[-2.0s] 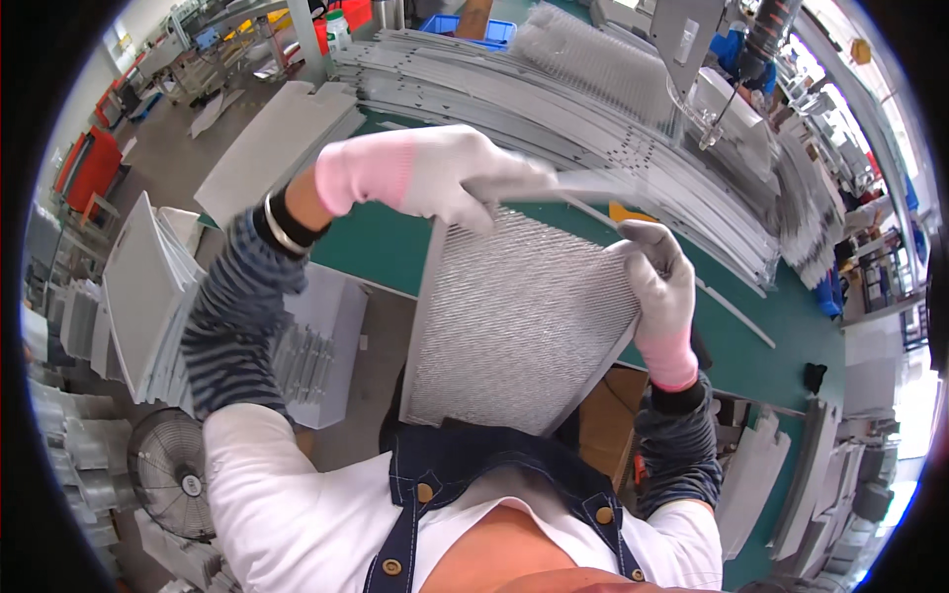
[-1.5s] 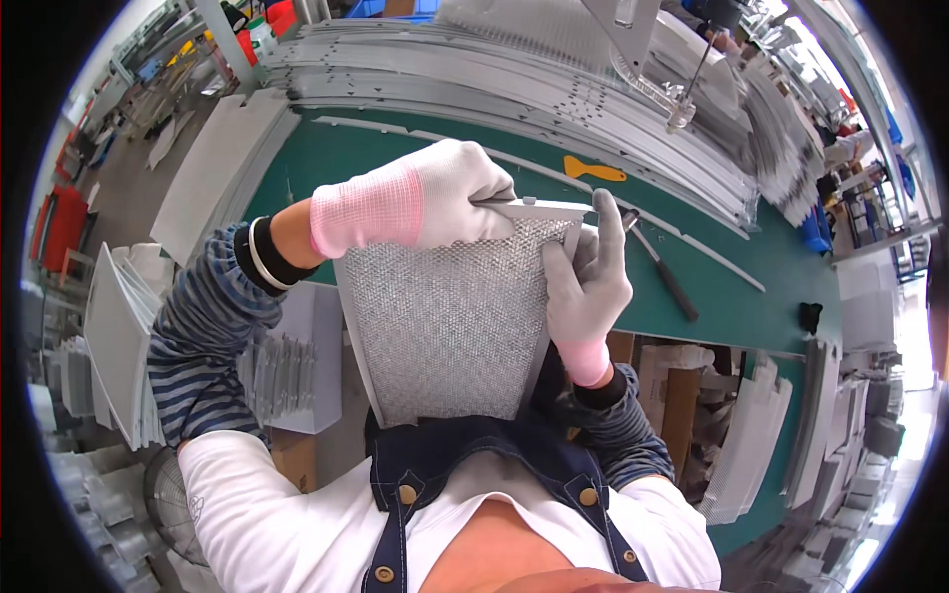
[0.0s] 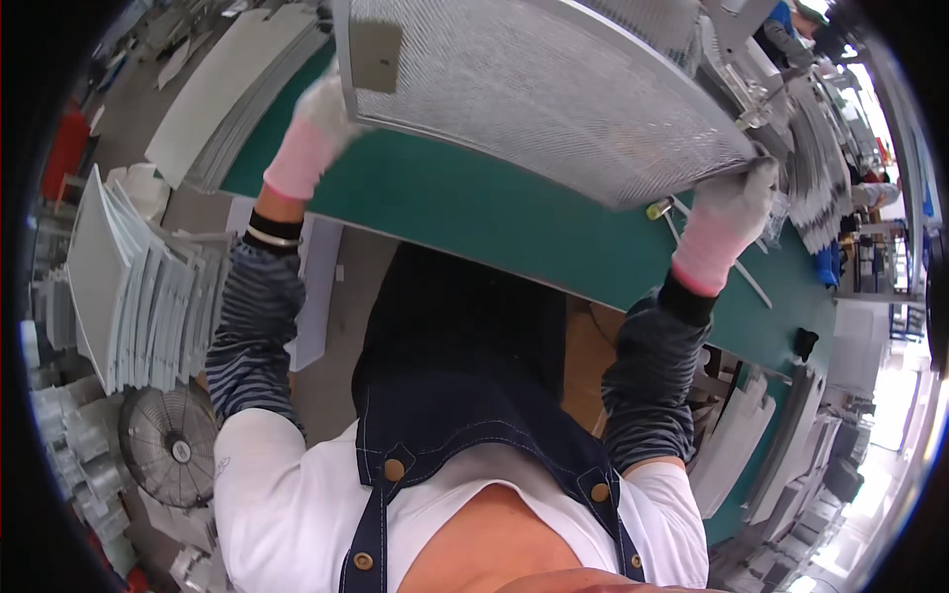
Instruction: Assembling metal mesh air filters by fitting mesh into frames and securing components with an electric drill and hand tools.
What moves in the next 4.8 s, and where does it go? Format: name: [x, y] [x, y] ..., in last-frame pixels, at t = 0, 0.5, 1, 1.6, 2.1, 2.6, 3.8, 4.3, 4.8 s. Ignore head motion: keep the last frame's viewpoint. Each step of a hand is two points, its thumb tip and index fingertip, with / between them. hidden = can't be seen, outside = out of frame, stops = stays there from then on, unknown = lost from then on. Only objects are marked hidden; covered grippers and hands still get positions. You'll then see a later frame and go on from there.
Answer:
framed metal mesh filter: [541, 96] [473, 87] [474, 89] [494, 80] [485, 79] [482, 79] [446, 107] [455, 75] [464, 79]
yellow-tipped mallet with black handle: [676, 237] [676, 237] [685, 258] [713, 178] [709, 244] [665, 218] [668, 255] stops
electric drill with gray screw feeder: [786, 37] [786, 37] [786, 37] hidden hidden hidden hidden hidden [757, 27]
left hand: [336, 62]/[358, 72] [617, 176]/[611, 114] [608, 171]/[588, 138] [617, 159]/[598, 135] [601, 174]/[607, 127] [599, 158]/[594, 128] [534, 237]/[516, 188] [599, 179]/[609, 132] [601, 168]/[599, 144]
right hand: [733, 169]/[736, 152] [634, 204]/[633, 181] [670, 235]/[675, 219] [688, 156]/[673, 118] [709, 220]/[696, 203] [659, 191]/[651, 183] [850, 207]/[847, 196] unknown

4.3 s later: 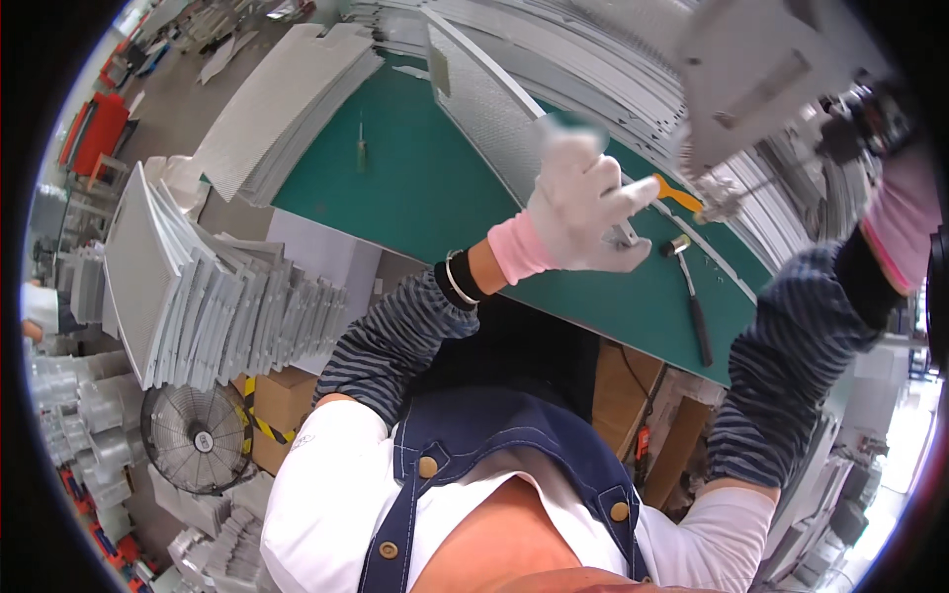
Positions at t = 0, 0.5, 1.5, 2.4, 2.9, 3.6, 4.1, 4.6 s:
framed metal mesh filter: [507, 130] [515, 134] [557, 151] [576, 160] [554, 154] [596, 213] [606, 194] [564, 145]
electric drill with gray screw feeder: hidden [791, 91] [871, 188] [878, 188] hidden hidden hidden [822, 146]
orange and black corded electric screwdriver: [642, 445] [642, 445] [642, 445] [642, 445] [642, 445] [642, 445] [644, 455] [800, 464]
left hand: [636, 237]/[648, 197] [639, 226]/[638, 205] [663, 253]/[649, 231] [666, 256]/[654, 233] [660, 248]/[647, 224] [592, 197]/[623, 184] [604, 194]/[615, 174] [635, 225]/[636, 214]

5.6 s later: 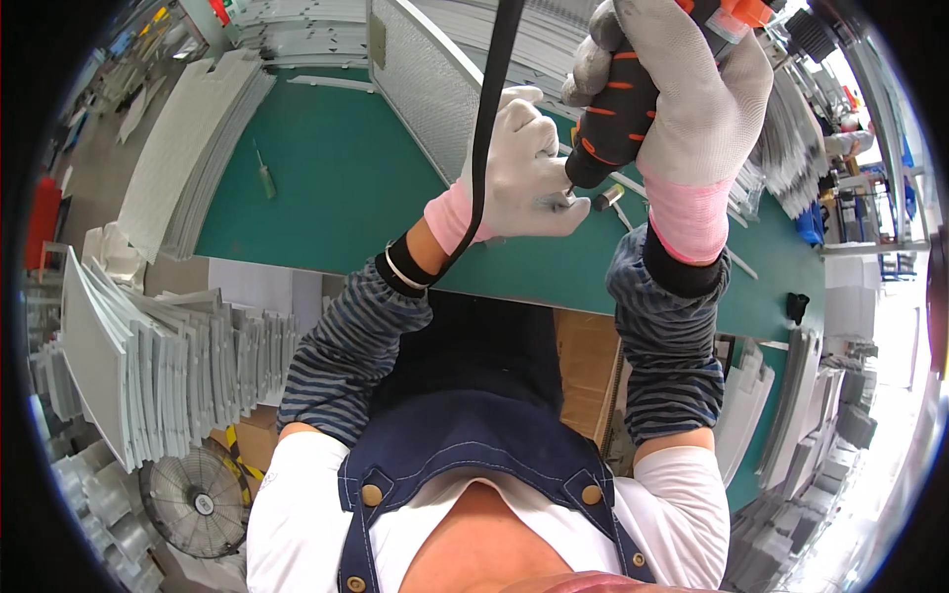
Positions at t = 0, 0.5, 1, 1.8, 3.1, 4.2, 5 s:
framed metal mesh filter: [445, 96] [430, 90] [438, 95] [399, 181] [370, 188] [448, 242] [451, 246]
orange and black corded electric screwdriver: [645, 74] [586, 23] [497, 4] [819, 363] hidden hidden [619, 396]
small green-handled screwdriver: [264, 172] [264, 172] [264, 172] [264, 172] [278, 193] [539, 198] [460, 172]
left hand: [572, 196]/[572, 179] [575, 202]/[565, 170] [575, 191]/[565, 179] [421, 188]/[392, 149] [298, 192]/[313, 149] [525, 209]/[542, 201] [447, 182]/[477, 180]
right hand: outside outside outside [821, 390]/[798, 362] [544, 274]/[547, 230] [557, 226]/[574, 198] [556, 225]/[574, 214]

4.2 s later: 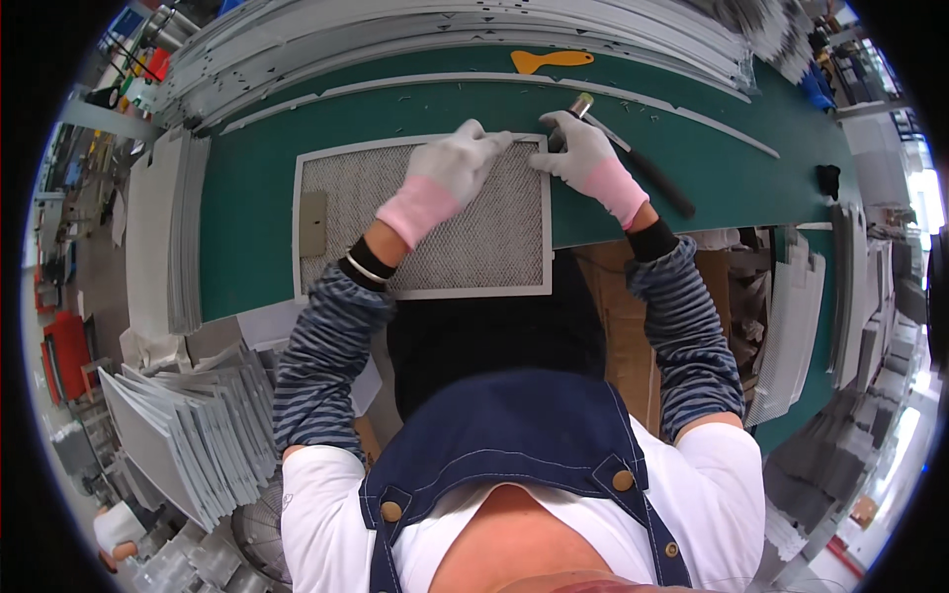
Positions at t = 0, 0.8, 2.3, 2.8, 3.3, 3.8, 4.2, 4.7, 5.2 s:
framed metal mesh filter: [426, 218] [437, 222] [434, 218] [371, 168] [395, 98] [420, 45] [643, 97] [428, 70] [497, 153]
small green-handled screwdriver: [497, 139] [409, 144] [418, 131] [255, 223] [266, 206] [254, 226] stops
left hand: [490, 156]/[506, 141] [402, 159]/[432, 145] [411, 154]/[414, 128] [265, 226]/[261, 215] [269, 215]/[264, 204] [291, 194]/[276, 156] [409, 166]/[412, 139] [249, 215]/[252, 197] [425, 156]/[418, 137]
right hand: [537, 161]/[547, 125] [534, 160]/[552, 142] [608, 139]/[606, 115] [515, 193]/[475, 162] [502, 102]/[467, 80] [552, 117]/[564, 122] [541, 145]/[531, 130] [581, 129]/[581, 120] [607, 191]/[601, 167]

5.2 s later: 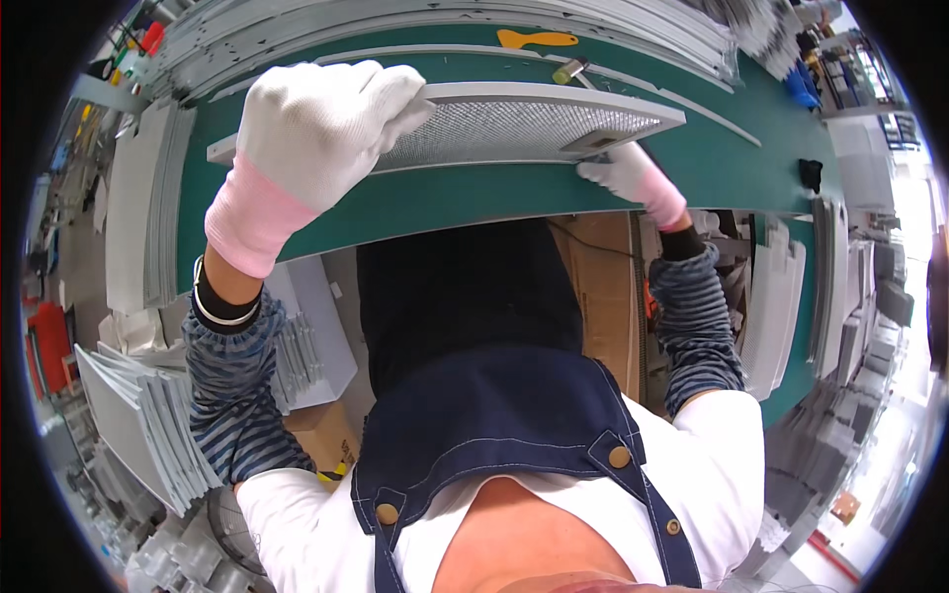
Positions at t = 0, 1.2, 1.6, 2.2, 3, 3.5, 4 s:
framed metal mesh filter: [474, 126] [127, 411] [116, 427] stops
notched metal mesh sheet: [136, 205] [136, 205] [136, 205] [138, 235] [63, 316] [429, 152] [432, 163]
notched metal mesh sheet: hidden outside outside outside [407, 28] [429, 169] [425, 164]
left hand: [403, 105]/[399, 84] [133, 476]/[135, 483] [104, 133]/[90, 136] [196, 107]/[160, 110] unknown
right hand: [583, 165]/[577, 143] [609, 111]/[594, 100] outside outside unknown

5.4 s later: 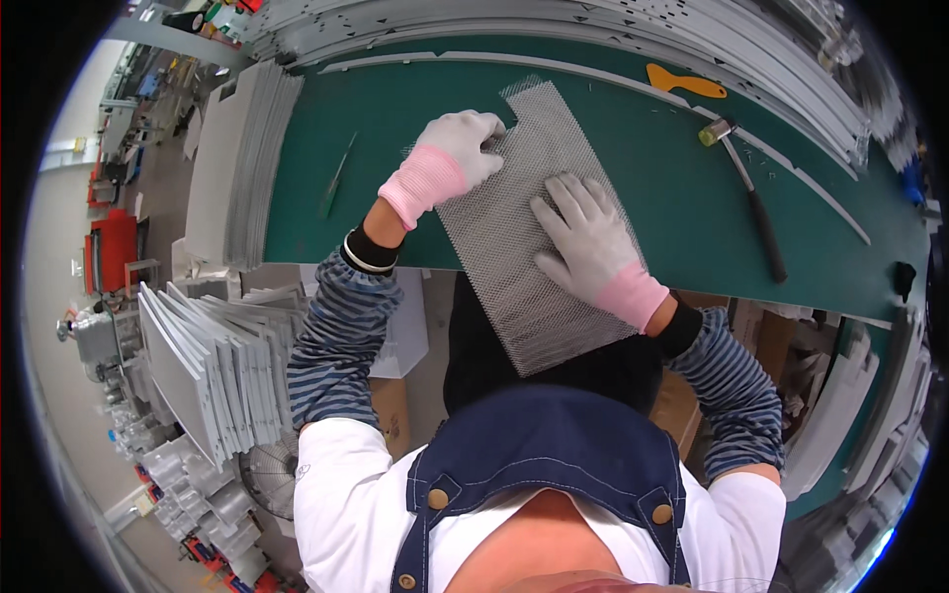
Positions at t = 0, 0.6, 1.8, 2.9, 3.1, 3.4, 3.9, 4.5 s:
notched metal mesh sheet: [534, 230] [529, 232] [535, 231] [536, 229] [536, 232] [549, 233] [523, 209] [576, 212]
notched metal mesh sheet: [537, 234] [538, 236] [545, 235] [537, 238] [537, 242] [547, 241] [528, 218] [582, 224]
left hand: [496, 152]/[496, 136] [495, 155]/[495, 141] [505, 133]/[489, 131] [440, 158]/[426, 150] [440, 151]/[433, 147] [455, 146]/[441, 154] [415, 134]/[425, 133] [481, 73]/[505, 64]
right hand: [543, 258]/[540, 203] [540, 258]/[538, 204] [540, 259]/[541, 202] [545, 253]/[543, 198] [545, 256]/[542, 203] [510, 207]/[496, 163] [525, 176]/[519, 109] [625, 132]/[620, 114]

